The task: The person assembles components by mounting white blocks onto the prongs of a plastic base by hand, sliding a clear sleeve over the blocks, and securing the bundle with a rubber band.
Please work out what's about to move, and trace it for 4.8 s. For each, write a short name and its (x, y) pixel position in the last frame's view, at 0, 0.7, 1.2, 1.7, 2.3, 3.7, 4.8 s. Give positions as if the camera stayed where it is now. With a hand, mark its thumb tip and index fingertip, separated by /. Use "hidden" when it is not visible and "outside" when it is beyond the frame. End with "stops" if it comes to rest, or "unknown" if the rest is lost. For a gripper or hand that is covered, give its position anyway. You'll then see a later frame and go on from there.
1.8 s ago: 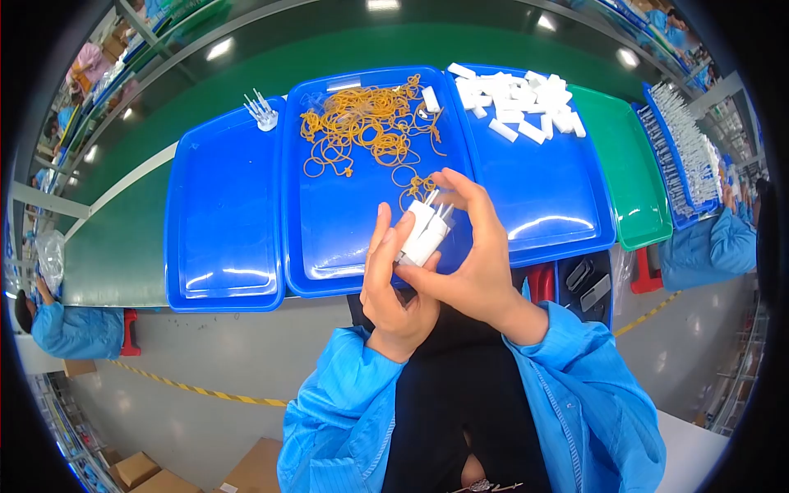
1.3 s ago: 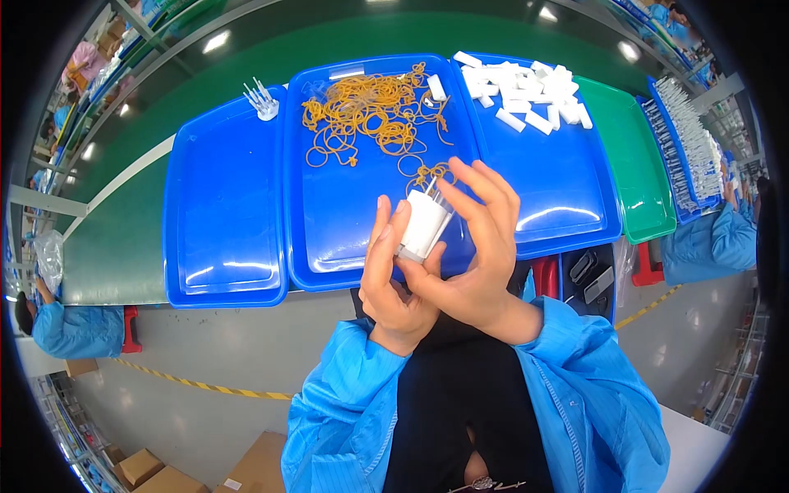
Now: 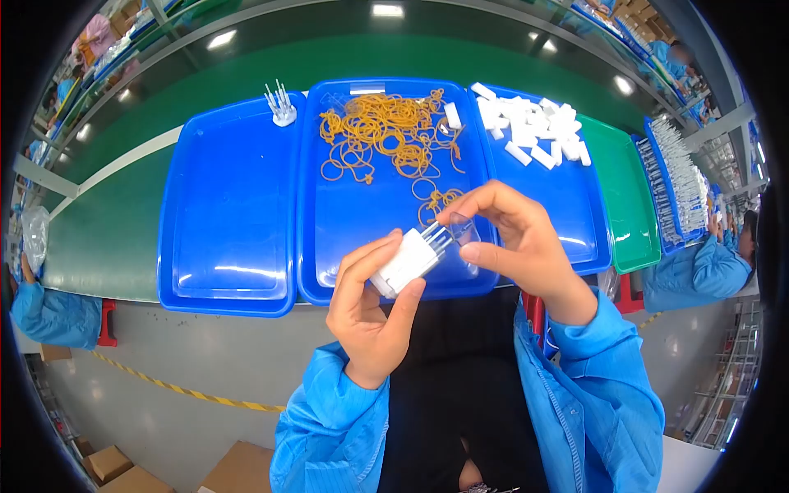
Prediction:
white block assembly on pronged plastic base: (408, 261) (448, 265) (461, 272) (453, 265) (445, 264) (454, 254) (403, 244)
clear plastic sleeve: (464, 234) (522, 259) (522, 244) (507, 249) (494, 256) (473, 229) (416, 240)
left hand: (420, 280)/(395, 242) (458, 279)/(451, 250) (467, 286)/(462, 253) (460, 280)/(456, 246) (451, 278)/(452, 249) (454, 273)/(445, 237) (420, 264)/(379, 233)
right hand: (462, 252)/(459, 218) (523, 281)/(516, 254) (534, 243)/(531, 216) (523, 245)/(516, 226) (516, 251)/(509, 236) (442, 284)/(490, 190) (406, 281)/(418, 208)

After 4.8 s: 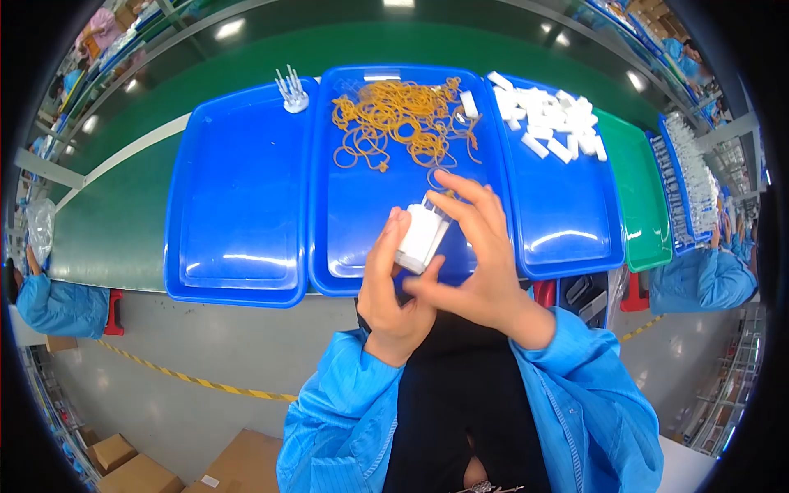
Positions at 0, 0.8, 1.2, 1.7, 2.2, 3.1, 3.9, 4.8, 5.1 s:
white block assembly on pronged plastic base: (420, 235) (388, 251) (469, 259) (490, 253) (494, 256) (486, 256) (490, 255) (517, 239) (506, 231)
clear plastic sleeve: hidden (398, 81) (515, 224) (534, 248) (560, 244) (537, 252) (535, 249) (527, 241) hidden
left hand: (436, 256)/(397, 223) (387, 267)/(374, 237) (482, 276)/(461, 240) (492, 266)/(487, 238) (500, 275)/(495, 244) (492, 272)/(495, 244) (495, 274)/(504, 253) (513, 259)/(493, 223) (510, 257)/(468, 205)
right hand: (423, 273)/(438, 198) (417, 92)/(408, 88) (542, 240)/(513, 217) (566, 256)/(549, 228) (582, 241)/(577, 225) (563, 243)/(555, 234) (564, 241)/(556, 233) (499, 264)/(545, 213) (498, 271)/(541, 206)

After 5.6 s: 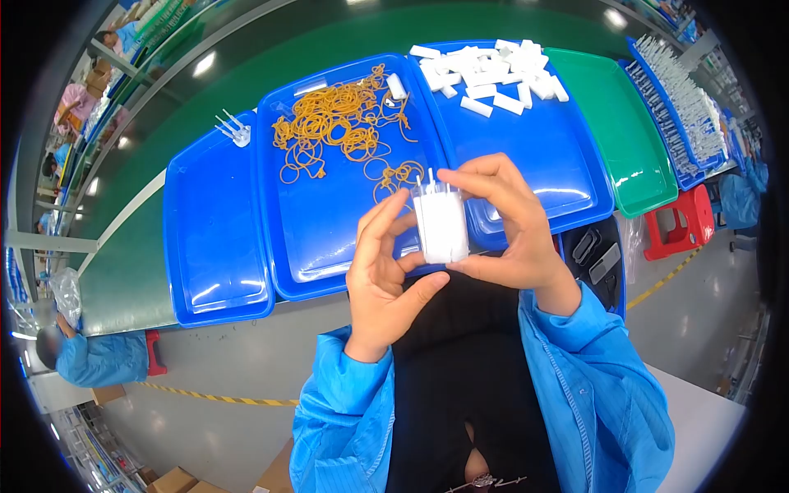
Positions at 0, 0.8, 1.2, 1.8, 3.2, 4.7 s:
white block assembly on pronged plastic base: (440, 223) (438, 222) (397, 230) (362, 238) (363, 251) (386, 251)
tan rubber band: hidden hidden hidden hidden (381, 180) (390, 247)
left hand: (444, 271)/(402, 193) (446, 266)/(407, 190) (366, 228)/(404, 199) (329, 231)/(368, 204) (312, 229)/(356, 218) (388, 264)/(371, 239)
right hand: (457, 253)/(447, 175) (454, 260)/(439, 195) (431, 261)/(417, 204) (390, 264)/(347, 197) (393, 173)/(405, 168) (401, 288)/(381, 209)

